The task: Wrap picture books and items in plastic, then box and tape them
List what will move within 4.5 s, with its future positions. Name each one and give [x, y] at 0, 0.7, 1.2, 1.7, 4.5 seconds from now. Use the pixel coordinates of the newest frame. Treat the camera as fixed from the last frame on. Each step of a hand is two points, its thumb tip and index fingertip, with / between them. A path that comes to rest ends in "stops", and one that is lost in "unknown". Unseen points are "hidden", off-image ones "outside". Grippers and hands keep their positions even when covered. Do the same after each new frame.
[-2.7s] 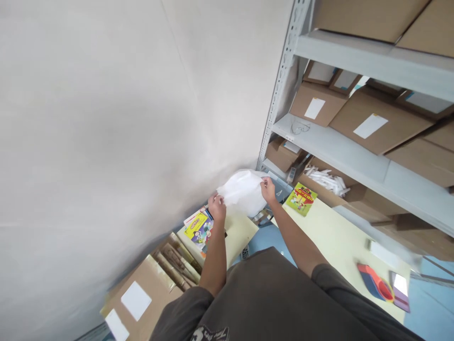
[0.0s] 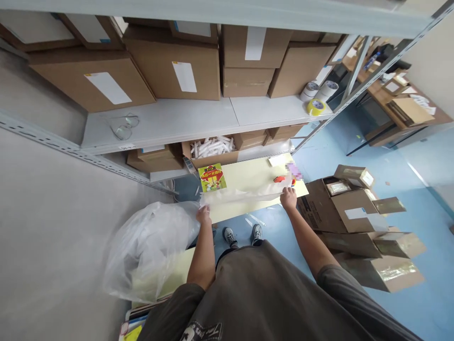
yellow-green picture book: [212, 178] [212, 178] [212, 178] [212, 178] [227, 199]
translucent plastic wrapping sheet: [247, 193] [253, 195] [254, 196] [254, 196] [263, 196]
left hand: [208, 202]/[205, 205] [217, 207]/[213, 209] [215, 210]/[212, 211] [216, 214]/[208, 212] [221, 212]/[217, 211]
right hand: [284, 195]/[281, 193] [285, 185]/[282, 184] [285, 197]/[284, 197] [271, 203]/[270, 197] [231, 205]/[232, 201]

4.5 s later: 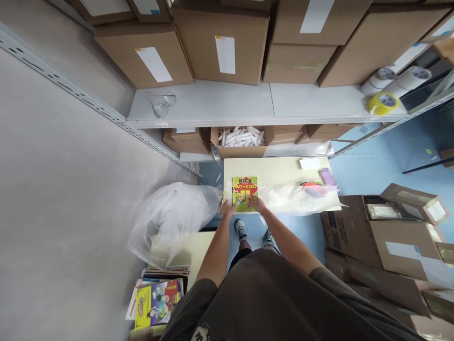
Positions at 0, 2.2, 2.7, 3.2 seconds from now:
translucent plastic wrapping sheet: [284, 199] [272, 198] [267, 196] [263, 196]
left hand: [236, 204]/[232, 202] [243, 196]/[241, 194] stops
right hand: [247, 200]/[249, 196] [259, 191]/[261, 193] [262, 193]/[266, 196] [260, 194]/[263, 193]

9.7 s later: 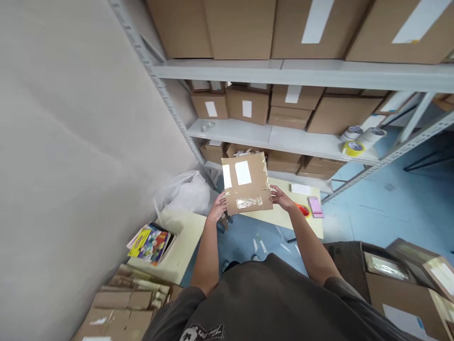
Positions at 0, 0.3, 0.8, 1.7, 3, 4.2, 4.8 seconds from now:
small cardboard box with white labels: [247, 184] [258, 177] [256, 176] [268, 182] [267, 190] stops
left hand: [229, 204]/[226, 192] [238, 190]/[238, 181] [246, 180]/[246, 174] [257, 172]/[254, 166] [258, 185]/[255, 178] [255, 185]/[257, 184] [258, 187]/[254, 178]
right hand: [270, 200]/[268, 188] [276, 195]/[276, 185] [267, 193]/[270, 183] [281, 190]/[281, 184] [275, 198]/[283, 191] [277, 195]/[281, 198] [276, 196]/[281, 192]

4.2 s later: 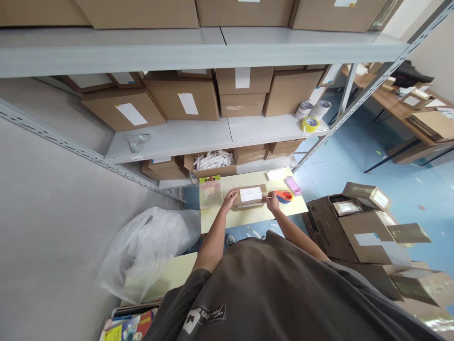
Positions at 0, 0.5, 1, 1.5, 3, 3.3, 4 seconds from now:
small cardboard box with white labels: [250, 197] [250, 196] [247, 195] [246, 194] [259, 201] [259, 201] [262, 204]
orange and blue tape dispenser: [284, 197] [284, 197] [284, 197] [284, 197] [274, 191] [271, 196] [271, 197]
left hand: [238, 195]/[238, 192] [240, 194]/[231, 186] [239, 193]/[230, 188] [240, 191]/[232, 186] [253, 194]/[247, 189] [252, 195]/[244, 192] [258, 190]/[257, 192]
right hand: [263, 195]/[266, 196] [261, 196]/[263, 189] [259, 195]/[262, 187] [297, 181]/[297, 172] [274, 195]/[275, 193] [270, 199]/[270, 197] [270, 199]/[271, 197]

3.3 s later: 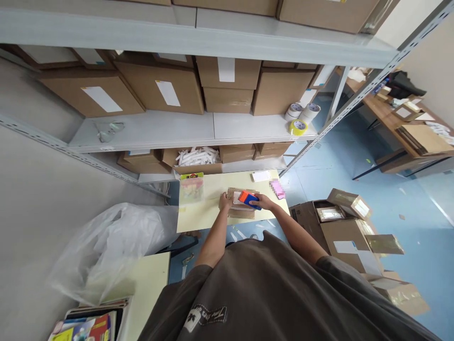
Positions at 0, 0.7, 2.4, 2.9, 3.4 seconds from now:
orange and blue tape dispenser: [250, 200] [250, 201] [247, 196] [247, 197] [270, 200]
left hand: [233, 196]/[226, 192] [239, 192]/[238, 194] [228, 196]/[223, 193] [232, 206]/[234, 191] [232, 205]/[234, 190]
right hand: [249, 202]/[251, 200] [250, 203]/[252, 201] [245, 199]/[250, 199] [245, 199]/[251, 199] [267, 202]/[273, 202]

